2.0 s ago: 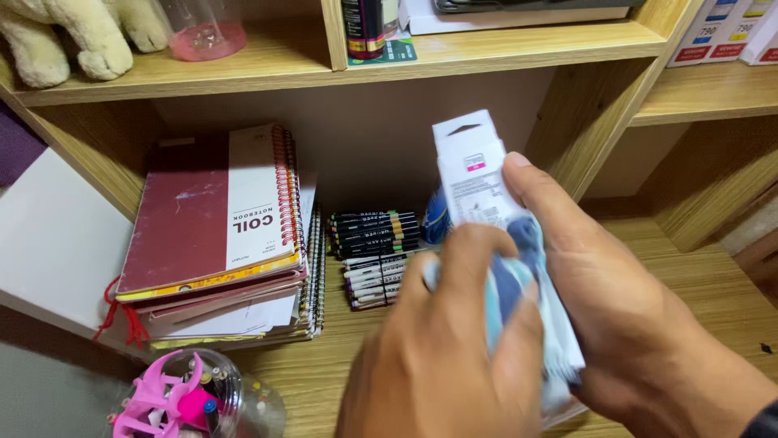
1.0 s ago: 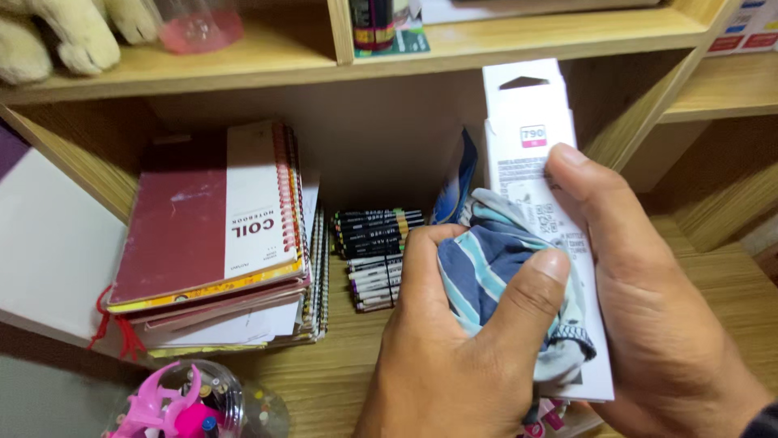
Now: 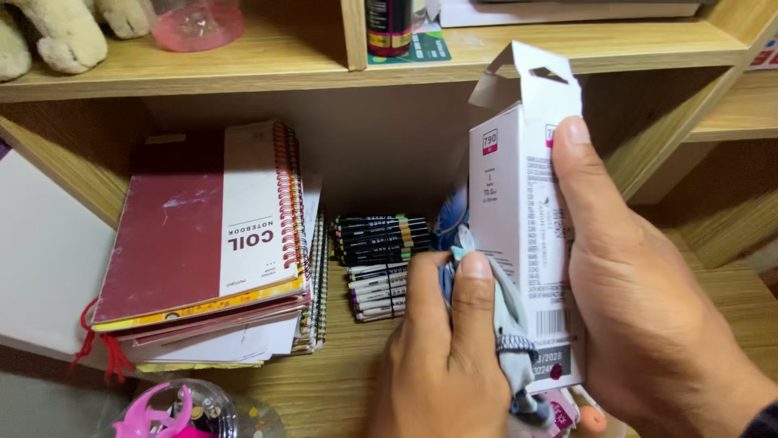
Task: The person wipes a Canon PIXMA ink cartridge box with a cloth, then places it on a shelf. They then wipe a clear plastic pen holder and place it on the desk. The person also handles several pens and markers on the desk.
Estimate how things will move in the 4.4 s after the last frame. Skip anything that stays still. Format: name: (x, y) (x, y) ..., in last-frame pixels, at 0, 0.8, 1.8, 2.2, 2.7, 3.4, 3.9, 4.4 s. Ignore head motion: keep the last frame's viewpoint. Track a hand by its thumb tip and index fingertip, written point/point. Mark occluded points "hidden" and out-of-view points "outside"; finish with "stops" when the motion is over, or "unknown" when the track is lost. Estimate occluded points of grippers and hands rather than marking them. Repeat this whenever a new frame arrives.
Canon PIXMA magenta ink box: (525, 237) (506, 230) (487, 259) (498, 280) (527, 278) (539, 275) (564, 276) (565, 293)
blue striped cloth: (501, 322) (488, 292) (456, 270) (446, 254) (482, 242) (517, 301) (552, 282) (520, 254)
left hand: (475, 246)/(469, 251) (479, 217)/(461, 215) (494, 244)/(433, 224) (441, 213)/(409, 192) (461, 209)/(430, 156) (505, 284)/(465, 212) (535, 256)/(489, 192) (494, 229)/(463, 193)
right hand: (578, 147)/(502, 196) (559, 127)/(498, 136) (529, 185)/(464, 213) (542, 196)/(465, 240) (574, 197)/(481, 208) (607, 202)/(502, 200) (631, 185)/(500, 202) (627, 195)/(502, 199)

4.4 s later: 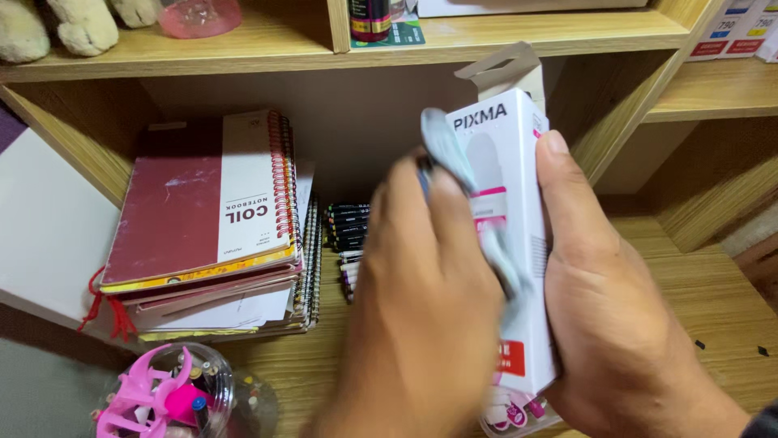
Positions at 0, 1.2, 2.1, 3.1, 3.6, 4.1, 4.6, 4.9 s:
Canon PIXMA magenta ink box: (508, 237) (479, 253) (441, 291) (499, 215) (685, 212) outside outside outside
blue striped cloth: (472, 207) (411, 298) (372, 317) (409, 265) (564, 192) (731, 207) outside outside
left hand: (444, 181)/(426, 160) (478, 309)/(463, 253) (428, 336)/(446, 273) (442, 301)/(440, 250) (562, 123)/(574, 132) (755, 162)/(728, 198) outside outside
right hand: (551, 148)/(456, 161) (544, 126)/(489, 146) (509, 166)/(485, 167) (493, 224)/(476, 194) (686, 244)/(618, 194) outside outside outside

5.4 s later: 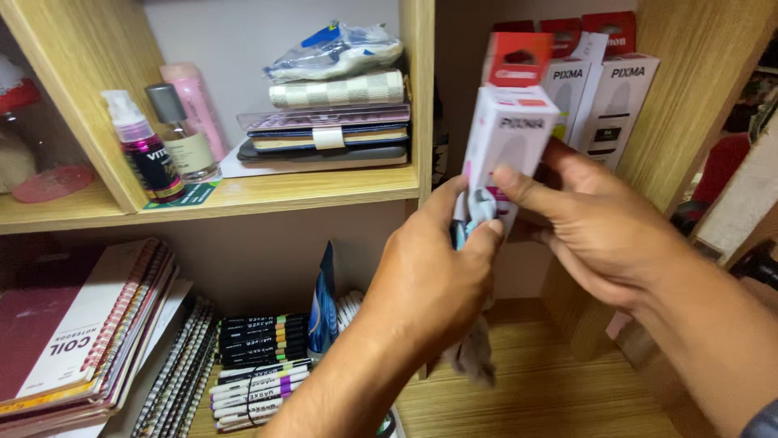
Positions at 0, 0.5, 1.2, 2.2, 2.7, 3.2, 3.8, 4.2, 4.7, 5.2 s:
Canon PIXMA magenta ink box: (504, 148) (478, 133) (481, 134) (470, 153) (470, 153) (470, 153) hidden hidden hidden hidden
blue striped cloth: (477, 243) (458, 263) (462, 285) (487, 247) (453, 324) (325, 408) (269, 417) (189, 425) outside outside
left hand: (495, 223)/(469, 182) (479, 220)/(468, 215) (491, 204)/(482, 217) (472, 199)/(473, 191) (447, 323)/(411, 288) (279, 388)/(336, 377) (259, 420)/(274, 390) (187, 427)/(189, 386) (174, 417)/(205, 419) (173, 415)/(183, 417)
right hand: (504, 176)/(495, 149) (476, 199)/(517, 160) (486, 181)/(490, 187) (496, 203)/(463, 226) (455, 274)/(432, 282) (301, 410)/(308, 356) (265, 390)/(220, 431) (217, 428)/(189, 430) (354, 378)/(332, 382) (356, 377)/(349, 384)

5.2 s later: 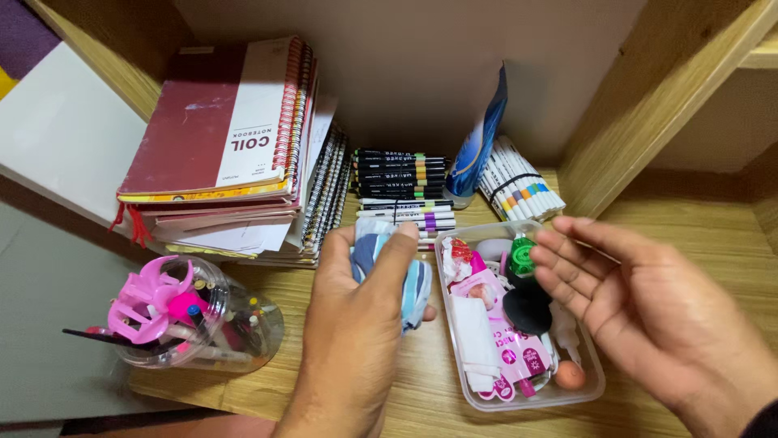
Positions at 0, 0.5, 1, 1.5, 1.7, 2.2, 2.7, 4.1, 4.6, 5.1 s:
blue striped cloth: (391, 274) (360, 270) (332, 241) (339, 240) (341, 242) (356, 261) (356, 248) (363, 281) (362, 304) (354, 309)
bundle of white and black markers: (407, 223) (407, 223) (407, 223) (407, 223) (407, 223) (383, 209) (378, 202) (407, 194) (384, 215) (387, 252)
black elastic band: (395, 212) (395, 212) (395, 212) (395, 212) (395, 212) (390, 207) hidden (361, 222) (363, 228) (365, 233)
clear plastic tray of stationery: (517, 316) (517, 316) (517, 316) (517, 316) (497, 297) (528, 290) (535, 308) stops
left hand: (408, 225)/(397, 232) (370, 234)/(363, 233) (325, 198)/(329, 210) (348, 211)/(341, 219) (348, 215)/(344, 220) (363, 211)/(365, 238) (364, 205)/(371, 205) (323, 218)/(367, 230) (348, 245)/(372, 233) (329, 262)/(354, 268)
right hand: (588, 222)/(560, 230) (490, 236)/(498, 213) (398, 201)/(436, 149) (400, 240)/(415, 177) (418, 250)/(416, 188) (392, 205)/(388, 177) (375, 201)/(390, 204) (330, 219)/(358, 206) (347, 250)/(353, 237) (339, 265)/(340, 257)

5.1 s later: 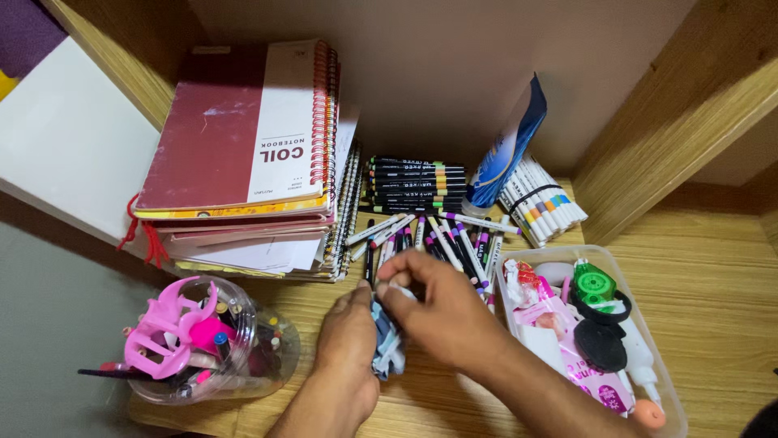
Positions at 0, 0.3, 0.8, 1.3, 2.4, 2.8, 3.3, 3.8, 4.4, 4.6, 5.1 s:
blue striped cloth: (387, 335) (387, 314) (370, 326) (365, 324) (408, 348) (398, 325) (298, 368) outside (208, 433) outside outside
clear plastic pen holder with pens and pink clip: (209, 343) (209, 343) (209, 343) (209, 343) (209, 343) (209, 343) (209, 343) (209, 343) (207, 341) (207, 345) (301, 326)
black elastic band: (396, 253) (396, 257) hidden hidden (423, 372) (423, 372) (423, 372) (423, 372) (423, 372) (423, 372) hidden
left hand: (359, 284)/(384, 290) (351, 274)/(352, 281) (333, 273)/(357, 283) (318, 277)/(343, 282) (356, 279)/(394, 297) (355, 267)/(388, 266) (290, 334)/(305, 323) (189, 401)/(219, 410) (155, 357)/(161, 328) (160, 378)/(182, 372) (196, 351)/(234, 354)
right hand: (383, 292)/(380, 283) (412, 246)/(407, 241) (363, 273)/(355, 265) (444, 249)/(440, 228) (471, 296)/(461, 280) (406, 327)/(377, 284) (318, 314)/(315, 276) (226, 403)/(252, 307) (218, 412)/(221, 299) (210, 418)/(222, 301) outside/(289, 259)

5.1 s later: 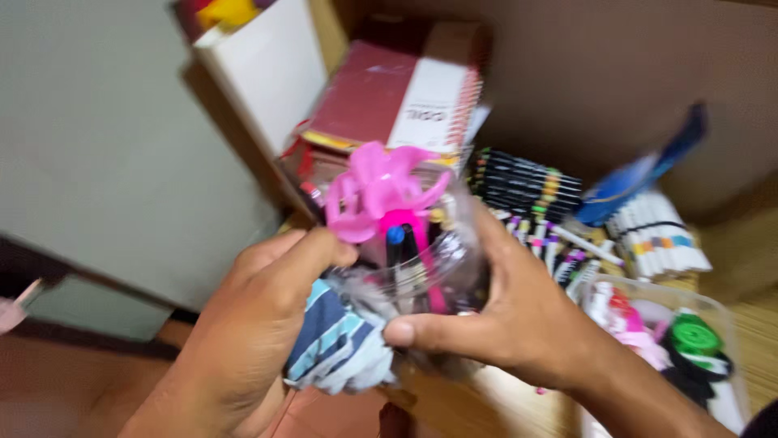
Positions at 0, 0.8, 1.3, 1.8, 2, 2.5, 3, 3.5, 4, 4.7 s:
blue striped cloth: (338, 338) outside outside outside (745, 203) (713, 246) (707, 277) outside outside (734, 205)
clear plastic pen holder with pens and pink clip: (407, 262) outside (772, 327) (770, 307) (736, 307) (702, 312) (658, 294) (648, 286) (732, 319) (728, 310)
left hand: (347, 239)/(365, 256) outside outside outside (741, 196)/(693, 154) (724, 251)/(673, 174) (705, 312)/(702, 209) outside outside (750, 185)/(690, 157)
right hand: (401, 336)/(421, 200) outside outside/(745, 255) outside/(723, 241) outside/(689, 240) outside/(660, 232) (729, 229)/(626, 240) (741, 283)/(660, 238) outside/(718, 240) outside/(717, 228)

